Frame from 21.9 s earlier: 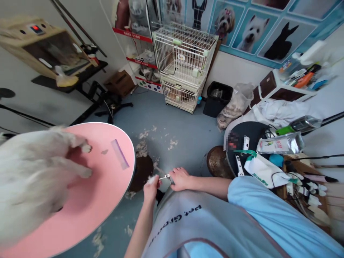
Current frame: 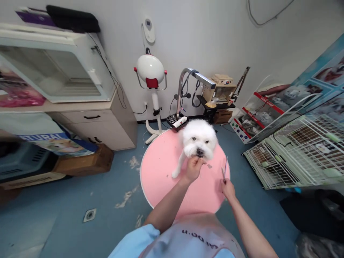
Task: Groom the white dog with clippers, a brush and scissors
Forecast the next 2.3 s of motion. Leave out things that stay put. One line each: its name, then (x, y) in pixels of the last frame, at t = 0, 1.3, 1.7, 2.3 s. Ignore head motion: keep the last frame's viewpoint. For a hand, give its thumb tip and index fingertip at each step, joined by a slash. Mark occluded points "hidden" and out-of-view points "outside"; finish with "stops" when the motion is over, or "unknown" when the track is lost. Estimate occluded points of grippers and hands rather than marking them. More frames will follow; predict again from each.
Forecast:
metal grooming scissors: (225, 171) (222, 191) (193, 216) (210, 189)
purple grooming comb: (225, 178) (228, 174) (190, 176) (202, 191)
left hand: (204, 157)/(204, 164) (207, 162)/(207, 168) (208, 163)/(208, 169) (202, 158)/(202, 166)
right hand: (222, 178)/(221, 182) (219, 189)/(217, 183) (196, 196)/(191, 196) (207, 187)/(208, 198)

